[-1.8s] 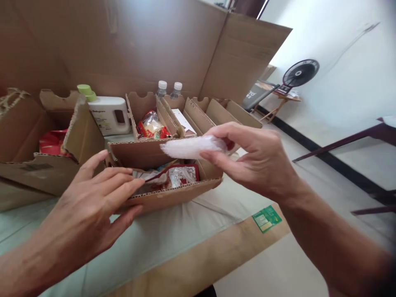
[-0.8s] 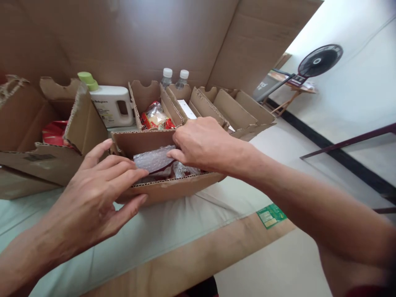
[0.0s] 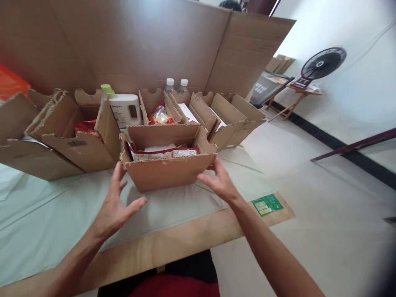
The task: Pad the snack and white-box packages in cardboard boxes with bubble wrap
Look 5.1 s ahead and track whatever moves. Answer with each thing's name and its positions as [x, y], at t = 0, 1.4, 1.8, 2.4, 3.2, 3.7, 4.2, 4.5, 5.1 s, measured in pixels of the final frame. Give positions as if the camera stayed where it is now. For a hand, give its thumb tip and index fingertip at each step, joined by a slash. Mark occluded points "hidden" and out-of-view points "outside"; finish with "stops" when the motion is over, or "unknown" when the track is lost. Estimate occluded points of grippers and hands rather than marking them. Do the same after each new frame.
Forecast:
cardboard box with white and maroon snack bag: [168, 161] [131, 185] [148, 169] [136, 152] [121, 113] stops
cardboard box with red snack bags: [84, 136] [84, 136] [84, 136] [84, 136] [84, 136] [85, 137] [134, 208] [123, 215] [150, 162]
small bubble wrap roll: [160, 149] [130, 167] [149, 156] [142, 138] [133, 118] stops
left hand: [144, 191]/[121, 158] [122, 220]/[96, 200] [152, 211]/[125, 184] [125, 182]/[123, 175] [135, 221]/[143, 203] [99, 242]/[106, 231] [70, 251]/[69, 233] [101, 240]/[101, 240] [128, 193]/[125, 191]
right hand: [197, 171]/[201, 152] [168, 201]/[167, 176] [166, 199]/[170, 194] [162, 177]/[156, 171] [148, 177]/[140, 172] [86, 146]/[81, 150] [196, 195]/[196, 172] [163, 237]/[168, 203] [179, 183]/[180, 180]

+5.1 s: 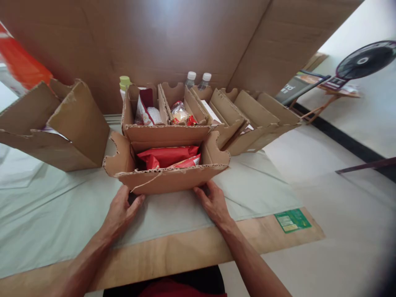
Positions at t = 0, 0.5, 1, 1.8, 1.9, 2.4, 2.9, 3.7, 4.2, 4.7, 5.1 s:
wide bubble wrap sheet: [19, 165] [19, 165] [9, 151] [106, 264] [119, 267] [127, 265] [173, 248] [177, 248] [182, 249] [181, 239] [180, 226]
left hand: [142, 194]/[138, 190] [141, 216]/[144, 196] [26, 172]/[20, 161] [125, 264]/[115, 251] [131, 270]/[125, 250] outside [138, 246]/[135, 227] [167, 239]/[168, 214] [153, 252]/[165, 229] [147, 259]/[155, 234] [151, 233]/[141, 208]
right hand: [195, 187]/[195, 184] [193, 198]/[197, 195] [154, 244]/[146, 240] [132, 269]/[127, 246] [154, 252]/[141, 250] [172, 221]/[153, 227] [207, 208]/[190, 200] [178, 236]/[173, 219] [234, 265]/[217, 247] [224, 248]/[217, 249] [212, 225]/[213, 213]

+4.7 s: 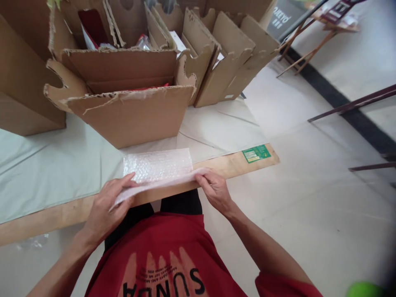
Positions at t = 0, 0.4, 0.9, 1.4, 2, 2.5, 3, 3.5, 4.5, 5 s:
wide bubble wrap sheet: [158, 172] [160, 167] [160, 173] [97, 178] [93, 166] [101, 163] [96, 164] [98, 166] [132, 192] [154, 180]
left hand: [131, 190]/[135, 172] [134, 175]/[123, 158] [127, 174]/[123, 177] [71, 151]/[68, 139] [87, 193]/[91, 188] [84, 189]/[81, 176] [87, 185]/[80, 172] [84, 174]/[84, 165] [134, 195]/[142, 184] [150, 187]/[156, 168]
right hand: [197, 174]/[192, 178] [190, 163]/[191, 154] [185, 163]/[185, 162] [117, 186]/[107, 184] [112, 192]/[113, 182] [112, 176]/[104, 166] [114, 184]/[103, 183] [107, 184]/[99, 174] [128, 204]/[112, 179] [154, 179]/[146, 165]

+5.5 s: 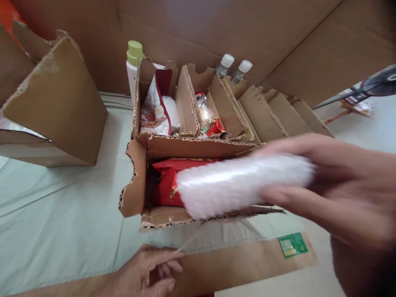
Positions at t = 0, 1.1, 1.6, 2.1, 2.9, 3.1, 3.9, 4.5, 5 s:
cardboard box with red snack bags: [192, 183] [192, 183] [183, 175] [165, 188] [107, 244] [35, 251] [59, 189] [83, 111] [83, 111]
cardboard box with white and purple packages: [49, 103] [49, 103] [49, 103] [49, 103] [49, 103] [49, 103] [49, 103] [49, 103] [34, 108]
wide bubble wrap sheet: hidden [150, 199] [155, 190] [98, 254] [63, 293] [32, 293] [93, 209] hidden hidden
left hand: [170, 285]/[184, 257] [159, 291]/[175, 258] unknown

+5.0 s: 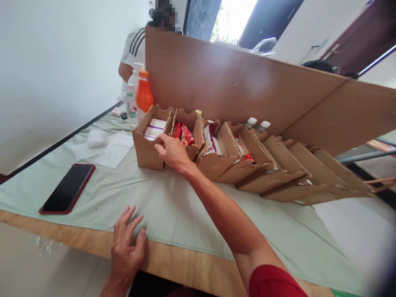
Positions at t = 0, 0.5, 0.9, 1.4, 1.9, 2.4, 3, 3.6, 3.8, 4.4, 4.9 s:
cardboard box with white and purple packages: [152, 138] [149, 200] [181, 232] [230, 190] stops
long bubble wrap strip: [116, 149] [116, 149] [116, 149] [116, 149] [116, 149] [119, 147] [149, 187] [158, 233] [174, 232] [213, 234] [208, 234]
left hand: [141, 228]/[144, 217] [116, 231]/[98, 212] [138, 248]/[132, 226] [199, 199]/[188, 184] [188, 220]/[186, 199] [119, 157]/[116, 155] [137, 202]/[137, 201] [136, 262]/[142, 264] [147, 252]/[153, 256] [191, 235]/[192, 232] [186, 223]/[182, 221]
right hand: [157, 147]/[153, 141] [196, 207]/[191, 213] [221, 263]/[219, 219] [236, 214]/[236, 205] [234, 219]/[237, 208] [233, 219]/[236, 212] [243, 228]/[239, 220] [185, 224]/[186, 214] [209, 236]/[205, 236] [209, 241]/[200, 229] [260, 265]/[254, 248]

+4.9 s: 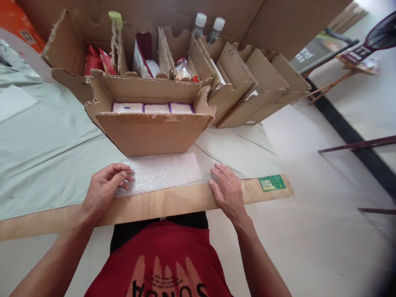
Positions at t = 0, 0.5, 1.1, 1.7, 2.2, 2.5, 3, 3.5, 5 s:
long bubble wrap strip: [159, 173] [163, 173] [163, 179] [161, 176] [160, 177] [157, 181] [155, 176] [154, 180] [158, 103]
left hand: [129, 172]/[129, 171] [130, 190]/[135, 184] [124, 171]/[121, 162] [147, 194]/[148, 175] [124, 170]/[124, 165] [118, 175]/[119, 172] [100, 195]/[108, 194] [116, 182]/[110, 177] [113, 91]/[102, 98]
right hand: [209, 180]/[205, 169] [201, 174]/[193, 174] [200, 161]/[197, 157] [188, 177]/[184, 167] [190, 164]/[188, 158] [194, 168]/[192, 168] [209, 178]/[201, 183] [196, 169]/[198, 164] [210, 102]/[212, 109]

